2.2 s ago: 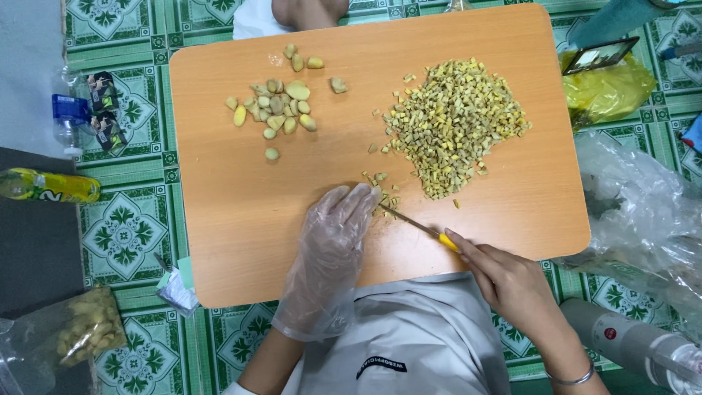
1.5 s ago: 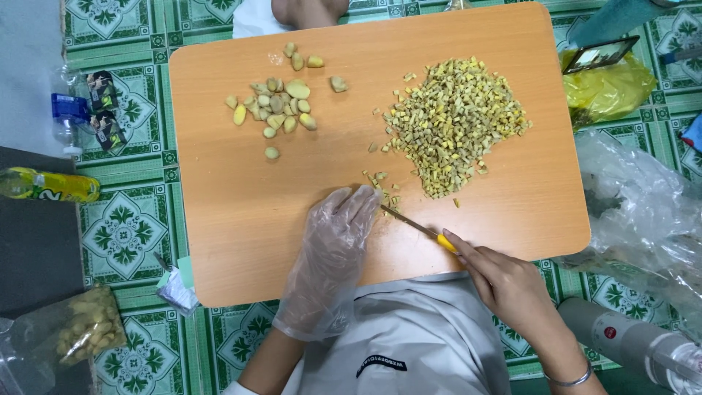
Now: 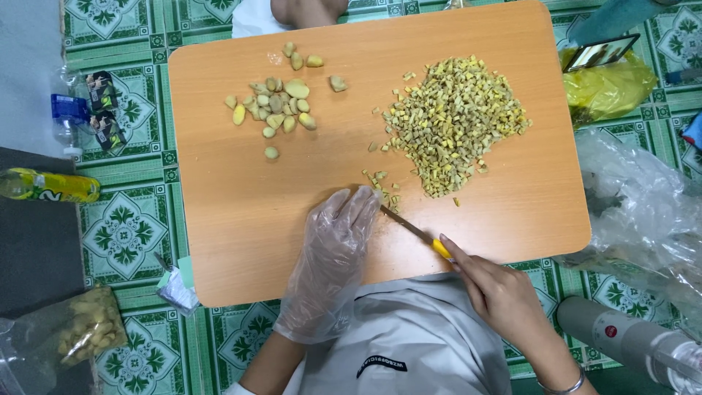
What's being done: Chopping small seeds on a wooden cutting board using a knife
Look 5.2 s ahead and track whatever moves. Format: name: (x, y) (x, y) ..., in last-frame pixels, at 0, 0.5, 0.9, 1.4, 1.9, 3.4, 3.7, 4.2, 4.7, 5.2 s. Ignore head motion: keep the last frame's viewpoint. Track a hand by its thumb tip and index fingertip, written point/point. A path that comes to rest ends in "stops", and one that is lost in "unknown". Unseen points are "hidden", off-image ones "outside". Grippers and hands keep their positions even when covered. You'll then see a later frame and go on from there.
yellow-handled knife: (430, 240) (423, 245) (436, 238) (450, 235) (434, 232) (461, 246) (411, 256) (416, 233) (420, 220) (404, 210)
small batch of chopped bits: (385, 195) (385, 195) (385, 195) (385, 195) (385, 195) (385, 195) (385, 195) (388, 194) (419, 180) hidden
left hand: (368, 236)/(377, 194) (366, 239)/(379, 196) (367, 226)/(375, 193) (364, 220)/(382, 194) (359, 216)/(356, 190) (386, 237)/(382, 190) (355, 242)/(338, 201) (352, 248)/(331, 206) stops
right hand: (464, 274)/(447, 235) (452, 278)/(441, 239) (454, 288)/(461, 247) (555, 378)/(524, 365) (455, 259)/(461, 238) (486, 275)/(480, 261) (439, 278)/(429, 258) (435, 258)/(439, 244) (433, 250)/(438, 241) (408, 236)/(416, 228)

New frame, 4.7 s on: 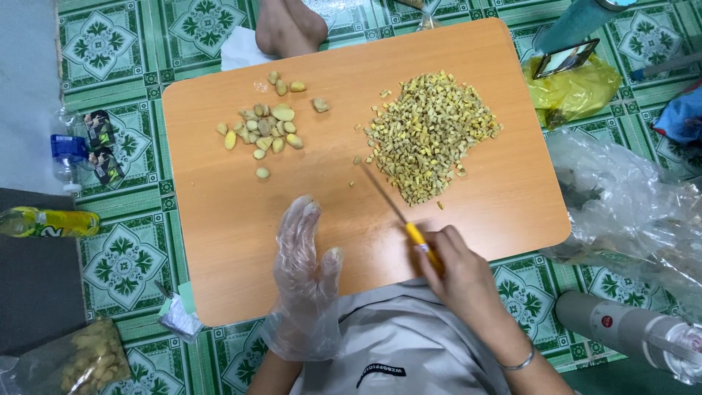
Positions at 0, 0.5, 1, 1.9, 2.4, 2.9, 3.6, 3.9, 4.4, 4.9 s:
yellow-handled knife: (404, 222) (387, 212) (408, 200) (398, 201) (401, 192) (397, 196) (393, 192) (391, 198) (394, 201) (402, 207)
left hand: (337, 248)/(317, 209) (335, 248)/(318, 209) (337, 247)/(322, 208) (342, 247)/(326, 207) (342, 244)/(322, 205) (342, 244)/(321, 206) (346, 234)/(334, 198) (362, 201)/(355, 163) (370, 200)/(361, 163) (373, 198)/(363, 162)
right hand: (419, 249)/(423, 240) (394, 237)/(401, 228) (415, 228)/(421, 219) (410, 232)/(415, 222) (415, 221)/(422, 201) (414, 224)/(407, 193) (413, 224)/(399, 197) (407, 229)/(397, 203) (411, 237)/(405, 200) (417, 241)/(412, 207)

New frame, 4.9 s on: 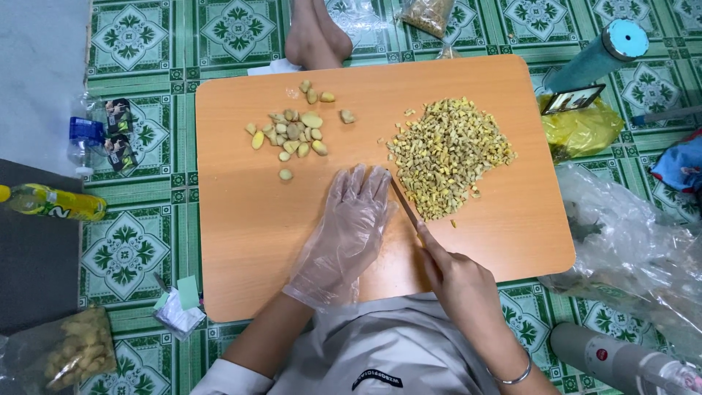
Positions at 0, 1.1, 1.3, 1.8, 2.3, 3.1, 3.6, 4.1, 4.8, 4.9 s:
yellow-handled knife: (417, 223) (422, 216) (402, 225) (418, 212) (439, 202) (510, 185) stops
left hand: (392, 211)/(384, 176) (371, 190)/(365, 164) (367, 189)/(363, 162) (369, 187)/(364, 163) (368, 186)/(363, 163) (377, 189)/(373, 169) (401, 203)/(373, 161) (388, 193)/(356, 154) (382, 188)/(354, 155) (382, 189)/(356, 157)
right hand: (428, 257)/(425, 224) (430, 249)/(428, 219) (415, 255)/(409, 227) (431, 251)/(419, 217) (452, 242)/(445, 203) (484, 213)/(510, 191) stops

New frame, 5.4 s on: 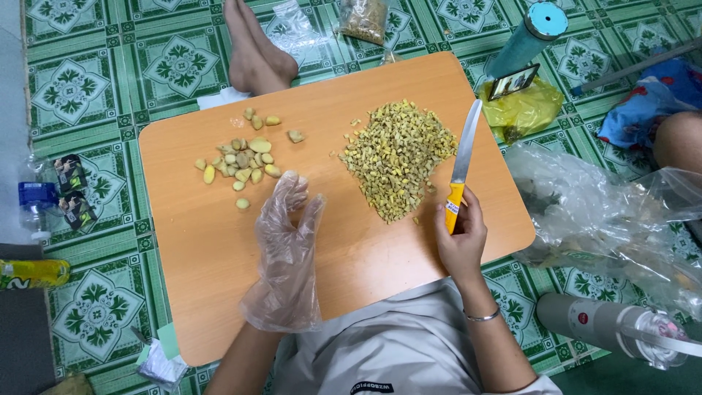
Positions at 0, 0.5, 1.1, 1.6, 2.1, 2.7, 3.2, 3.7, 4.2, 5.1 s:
left hand: (328, 202)/(297, 176) (315, 200)/(296, 175) (314, 201)/(298, 174) (310, 199)/(300, 176) (312, 201)/(302, 175) (316, 204)/(300, 173) stops

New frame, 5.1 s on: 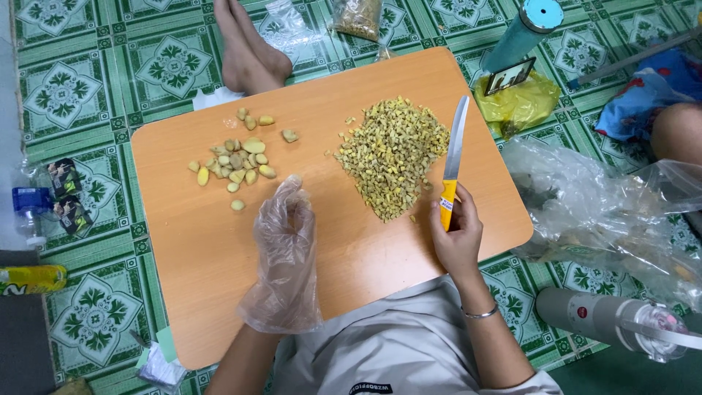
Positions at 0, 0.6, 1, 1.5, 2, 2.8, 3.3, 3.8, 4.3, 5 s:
left hand: (310, 206)/(298, 183) (311, 205)/(298, 179) (310, 209)/(297, 180) (309, 209)/(297, 181) (308, 208)/(297, 181) (306, 205)/(299, 180) (305, 208)/(300, 180) (182, 166)/(193, 163) (245, 170)/(236, 150) (253, 174)/(247, 146)

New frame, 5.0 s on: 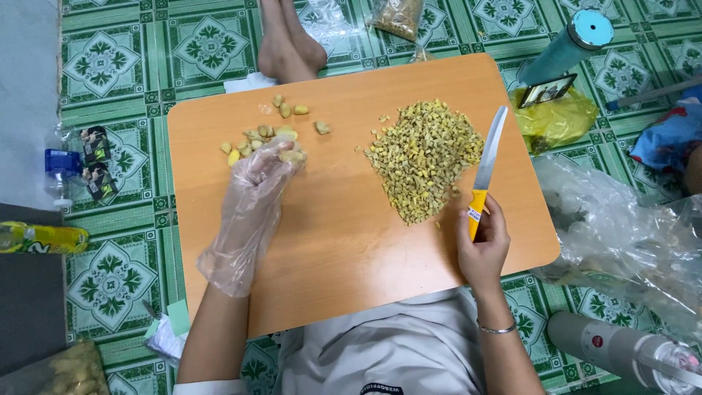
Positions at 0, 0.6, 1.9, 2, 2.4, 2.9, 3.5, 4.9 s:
pale ginger-like slices: (292, 157) (301, 155) (303, 164) (300, 164) (311, 170) (333, 178) hidden (337, 190)
left hand: (296, 167)/(292, 139) (292, 162)/(294, 139) (294, 165)/(293, 147) (291, 164)/(291, 148) (318, 180)/(314, 165) (336, 180)/(328, 183) (339, 192)/(341, 183) (322, 197)/(328, 178)

